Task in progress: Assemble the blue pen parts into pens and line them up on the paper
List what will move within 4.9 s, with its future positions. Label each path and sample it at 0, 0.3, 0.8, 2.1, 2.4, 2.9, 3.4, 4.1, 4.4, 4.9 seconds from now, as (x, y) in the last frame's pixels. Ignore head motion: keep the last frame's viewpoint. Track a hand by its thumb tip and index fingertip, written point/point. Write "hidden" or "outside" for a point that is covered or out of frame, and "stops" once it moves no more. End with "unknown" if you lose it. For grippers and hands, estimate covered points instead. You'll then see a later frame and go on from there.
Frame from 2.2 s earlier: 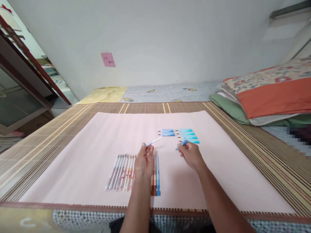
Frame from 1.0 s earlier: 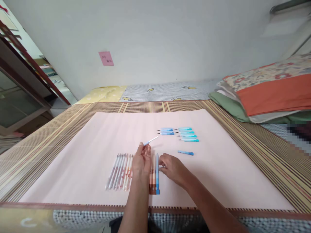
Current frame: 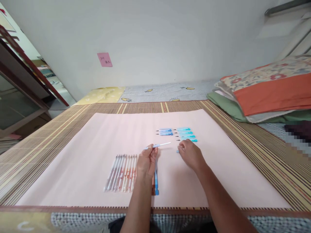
pale blue pen lower barrel: (152, 147) (153, 147) (153, 146) (157, 146) (156, 148) (173, 147) (181, 146) (179, 148) (179, 148) (182, 145)
white pen refill: (164, 144) (166, 145) (169, 139) (163, 142) (162, 146) (158, 151) (158, 153) (158, 152) (158, 153) (155, 151)
left hand: (151, 146)/(152, 145) (154, 146)/(154, 145) (156, 144)/(155, 145) (156, 144)/(156, 145) (153, 145)/(155, 145) (167, 148)/(171, 153) (171, 155)/(175, 154) (171, 155)/(174, 154) (171, 155)/(174, 154) (171, 151)/(172, 152)
right hand: (180, 146)/(179, 148) (167, 145)/(164, 144) (175, 140)/(173, 139) (169, 141)/(166, 141) (167, 148)/(163, 147) (173, 141)/(177, 147) (181, 143)/(185, 148) (179, 144)/(181, 147) (178, 144)/(181, 148) (182, 138)/(186, 143)

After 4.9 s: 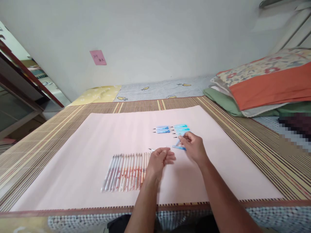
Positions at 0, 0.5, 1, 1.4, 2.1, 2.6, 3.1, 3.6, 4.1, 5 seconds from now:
pale blue pen lower barrel: (179, 142) (162, 148) (151, 144) (150, 143) (148, 143) (150, 142) (149, 142) (151, 145) (154, 144) (154, 143)
white pen refill: (152, 150) (155, 150) (158, 151) (160, 152) (162, 138) (163, 140) (164, 139) (162, 143) (165, 141) (160, 139)
left hand: (168, 149)/(169, 149) (166, 147)/(163, 149) (149, 145)/(150, 141) (148, 145)/(151, 140) (147, 144)/(149, 140) (148, 144)/(147, 142) (152, 142)/(149, 141) (159, 143)/(156, 144) (156, 143)/(154, 143) (152, 144)/(153, 143)
right hand: (179, 135)/(183, 140) (163, 142)/(163, 144) (160, 148)/(158, 146) (165, 153)/(164, 155) (172, 138)/(170, 138) (173, 137)/(171, 139) (174, 135)/(171, 137) (166, 140)/(162, 143) (171, 137)/(164, 136) (166, 146)/(166, 149)

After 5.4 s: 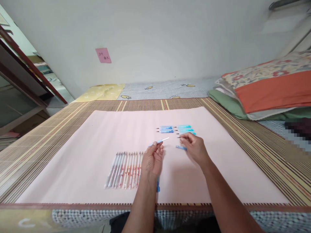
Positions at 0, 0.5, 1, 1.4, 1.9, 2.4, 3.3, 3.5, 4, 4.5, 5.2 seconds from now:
blue pen upper barrel with clicker: (182, 148) (181, 147) (175, 148) (177, 147) (154, 151) (158, 155) (165, 156) (167, 156) (167, 155) (155, 153) (176, 136)
pale blue pen lower barrel: (158, 142) (158, 142) (158, 142) (158, 142) (158, 141) (157, 143) (158, 145) (158, 145) (158, 145) (153, 142) (147, 140)
left hand: (156, 143)/(157, 143) (155, 142)/(158, 144) (155, 142)/(157, 144) (155, 142)/(157, 144) (155, 142)/(157, 145) (158, 139)/(158, 146) (164, 141)/(161, 146) (165, 141)/(162, 146) (165, 141)/(161, 146) (157, 139)/(154, 147) (151, 139)/(149, 142)
right hand: (181, 139)/(180, 139) (183, 145)/(183, 148) (177, 146)/(177, 150) (173, 142)/(176, 143) (155, 154)/(155, 155) (158, 152)/(158, 155) (163, 151)/(166, 153) (164, 151)/(168, 154) (161, 155)/(165, 154) (157, 159)/(155, 158) (177, 138)/(175, 137)

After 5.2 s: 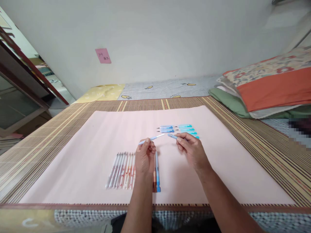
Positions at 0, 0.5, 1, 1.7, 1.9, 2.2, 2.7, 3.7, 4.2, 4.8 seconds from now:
blue pen upper barrel with clicker: (174, 137) (176, 142) (175, 145) (174, 149) (173, 150) (168, 151) (165, 146) (178, 144) (176, 148) (175, 148)
pale blue pen lower barrel: (147, 140) (150, 143) (152, 142) (133, 143) (126, 147) (126, 147) (126, 147) (142, 136) (149, 136) (150, 137)
white pen refill: (160, 136) (162, 142) (159, 143) (156, 144) (156, 145) (154, 143) (158, 138) (163, 138) (161, 142) (162, 143)
left hand: (151, 139)/(149, 142) (156, 140)/(152, 145) (159, 142)/(156, 143) (154, 139)/(153, 141) (155, 140)/(153, 145) (160, 141)/(159, 146) (158, 140)/(159, 140) (138, 134)/(140, 135) (143, 136)/(143, 136) (148, 134)/(143, 136)
right hand: (177, 138)/(175, 137) (174, 143)/(172, 141) (172, 145)/(170, 143) (168, 146)/(168, 151) (166, 148)/(167, 153) (162, 149)/(160, 151) (165, 144)/(163, 147) (172, 142)/(171, 147) (170, 145)/(169, 150) (170, 146)/(169, 150)

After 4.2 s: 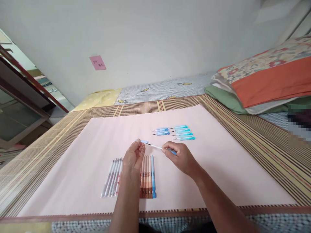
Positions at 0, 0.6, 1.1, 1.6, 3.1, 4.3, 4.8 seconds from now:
blue pen upper barrel with clicker: (171, 151) (170, 152) (167, 152) (167, 153) (175, 157) (172, 141) (174, 140)
pale blue pen lower barrel: (143, 141) (143, 142) (150, 145) (151, 145) (168, 159) (161, 153) (165, 151)
left hand: (139, 141)/(138, 141) (142, 140)/(138, 141) (152, 143)/(149, 143) (153, 144)/(150, 143) (170, 159)/(168, 162) (164, 154)/(165, 158) (167, 153)/(165, 151)
right hand: (164, 149)/(164, 154) (164, 150)/(163, 154) (161, 151)/(160, 150) (162, 152)/(164, 154) (173, 147)/(174, 148) (166, 146)/(165, 146) (168, 144)/(168, 146)

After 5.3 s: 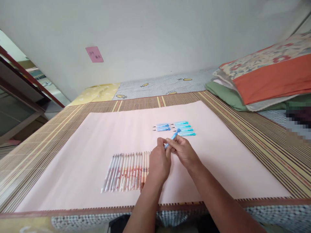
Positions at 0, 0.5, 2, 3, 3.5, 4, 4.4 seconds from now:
pale blue pen lower barrel: (167, 145) (168, 145) (168, 146) (169, 147) (166, 149) (166, 156) (166, 156)
left hand: (169, 146)/(167, 146) (164, 142)/(168, 149) (167, 141)/(169, 152) (174, 147)/(174, 139) (169, 141)/(174, 147) (171, 142)/(172, 150) (170, 144)/(172, 151)
right hand: (166, 138)/(173, 145) (168, 138)/(168, 143) (168, 141)/(167, 141) (166, 141)/(170, 145) (171, 137)/(168, 140) (167, 140)/(172, 145) (168, 143)/(165, 144)

